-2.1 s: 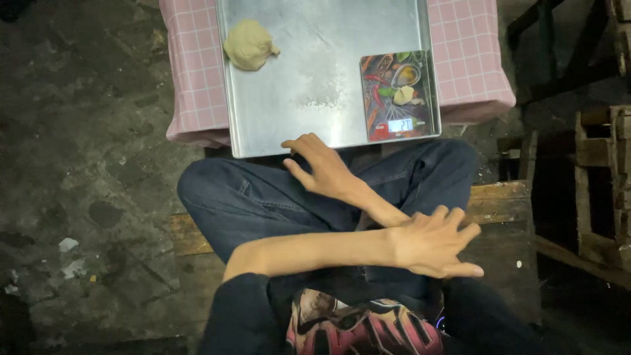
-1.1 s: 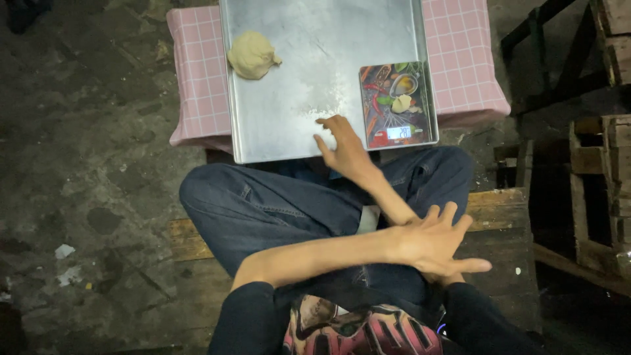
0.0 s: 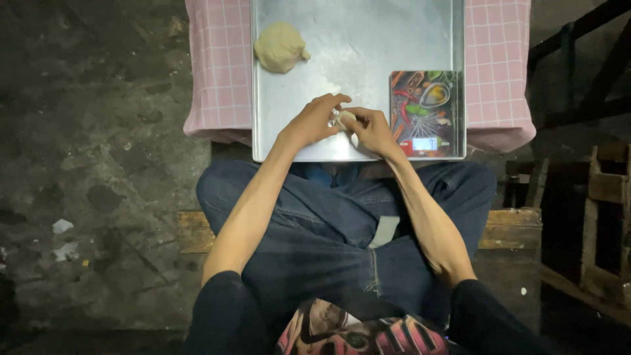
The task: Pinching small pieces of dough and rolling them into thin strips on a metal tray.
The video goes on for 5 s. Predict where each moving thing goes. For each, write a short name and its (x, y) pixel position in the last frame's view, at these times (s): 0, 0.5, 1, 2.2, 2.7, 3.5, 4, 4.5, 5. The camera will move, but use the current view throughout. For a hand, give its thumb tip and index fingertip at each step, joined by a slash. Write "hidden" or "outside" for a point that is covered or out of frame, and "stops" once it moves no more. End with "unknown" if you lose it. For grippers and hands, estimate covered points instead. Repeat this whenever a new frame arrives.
left hand: (336, 128)/(350, 101) (350, 118)/(355, 110) (354, 126)/(359, 111) (355, 119)/(356, 107) (352, 126)/(352, 113) (349, 117)/(349, 116) (350, 116)/(349, 116) (348, 124)/(346, 109) (350, 133)/(350, 108)
right hand: (343, 118)/(340, 113) (351, 116)/(350, 106) (354, 112)/(348, 116) (357, 112)/(352, 108) (355, 113)/(351, 109) (348, 123)/(346, 104) (347, 126)/(349, 104) (353, 118)/(346, 111) (350, 121)/(343, 117)

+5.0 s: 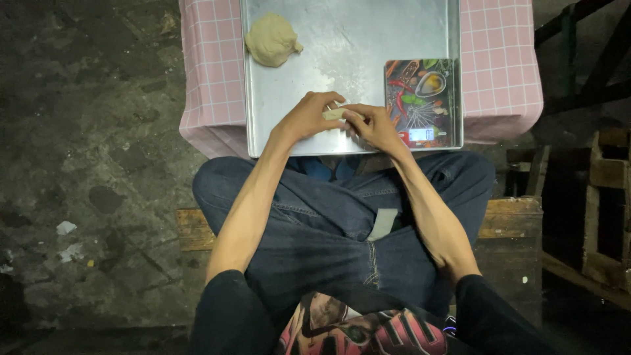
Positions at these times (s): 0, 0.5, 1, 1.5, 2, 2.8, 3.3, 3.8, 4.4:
small piece of dough: (335, 114) (336, 113) (341, 108) (328, 101) (330, 44) (334, 108) (333, 105) (337, 112) (342, 119)
left hand: (346, 125)/(345, 100) (350, 121)/(341, 108) (336, 103)/(333, 85) (273, 58)/(269, 62) (273, 68)/(271, 59) (281, 82)/(261, 73) (286, 89)/(265, 81) (291, 99)/(271, 92) (292, 96)/(269, 81)
right hand: (345, 113)/(338, 109) (346, 111)/(340, 106) (360, 107)/(358, 92) (315, 128)/(331, 99) (306, 22)/outside (321, 138)/(333, 107) (320, 110)/(334, 82) unknown

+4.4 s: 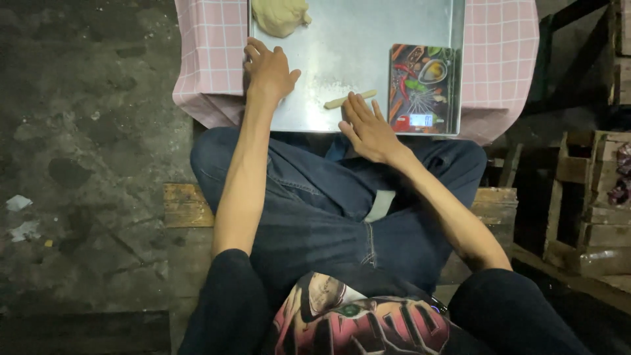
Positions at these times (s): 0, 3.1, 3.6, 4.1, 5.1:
small piece of dough: (350, 99) (353, 85) (347, 38) (355, 78) (347, 55)
right hand: (339, 125)/(344, 99) (334, 110)/(340, 85) (305, 11)/outside (322, 104)/(327, 74) (305, 56)/(323, 20)

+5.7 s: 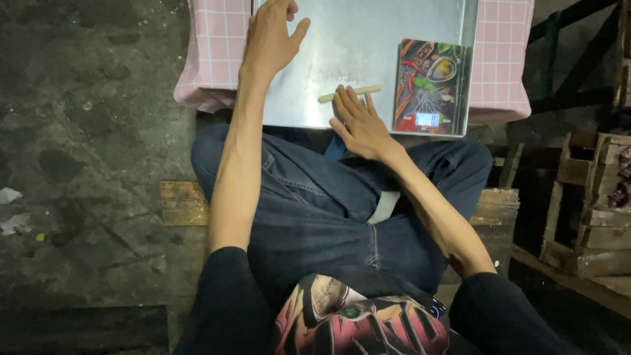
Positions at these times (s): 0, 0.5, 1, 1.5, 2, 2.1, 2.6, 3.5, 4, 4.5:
small piece of dough: (350, 93) (345, 40) (347, 93) (346, 64) (344, 73) (345, 80) (342, 80) (345, 89) (344, 73) hidden
right hand: (331, 120)/(334, 91) (308, 10)/outside (320, 128)/(319, 98) (295, 57)/(318, 25) (298, 87)/(309, 50) (305, 97)/(311, 65) (337, 93)/(345, 63) (341, 118)/(344, 85) (343, 70)/(357, 39) unknown

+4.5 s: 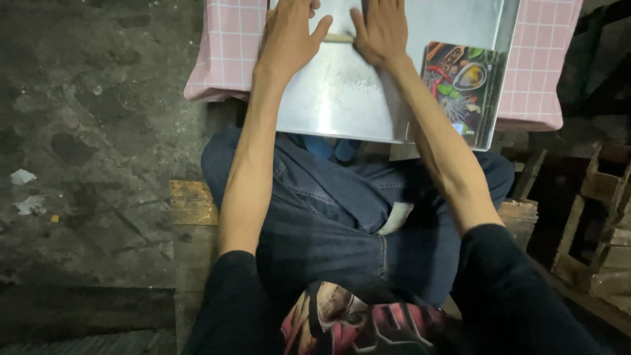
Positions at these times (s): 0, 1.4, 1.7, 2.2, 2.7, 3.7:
small piece of dough: hidden (356, 42) (363, 81) (360, 59) (360, 51) (359, 35)
left hand: (328, 15)/(315, 12) (325, 14)/(313, 11) (322, 17)/(311, 13) (323, 16)/(311, 13) (323, 15)/(309, 11) (307, 3)/outside

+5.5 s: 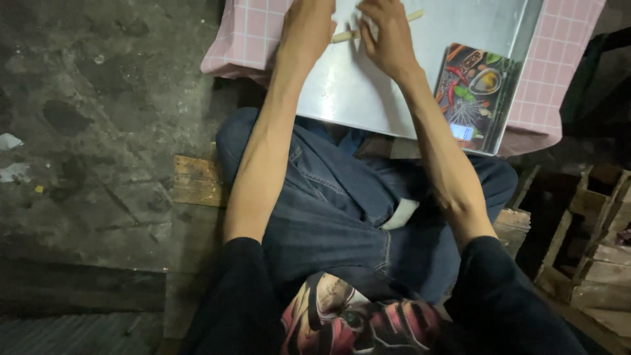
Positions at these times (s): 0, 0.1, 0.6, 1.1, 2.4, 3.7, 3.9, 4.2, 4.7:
small piece of dough: (372, 29) (370, 29) (366, 20) (369, 20) (363, 16) (375, 15) (371, 5) (377, 25) (382, 48)
left hand: (325, 25)/(321, 28) (320, 25)/(322, 28) (330, 29)/(324, 31) (339, 27)/(331, 27) (322, 24)/(316, 23) outside outside outside outside
right hand: (361, 20)/(355, 11) (357, 34)/(352, 22) (338, 32)/(336, 20) (346, 27)/(344, 20) (332, 24)/(333, 21) (325, 38)/outside (317, 18)/outside (336, 63)/(348, 23) (336, 76)/(343, 39)

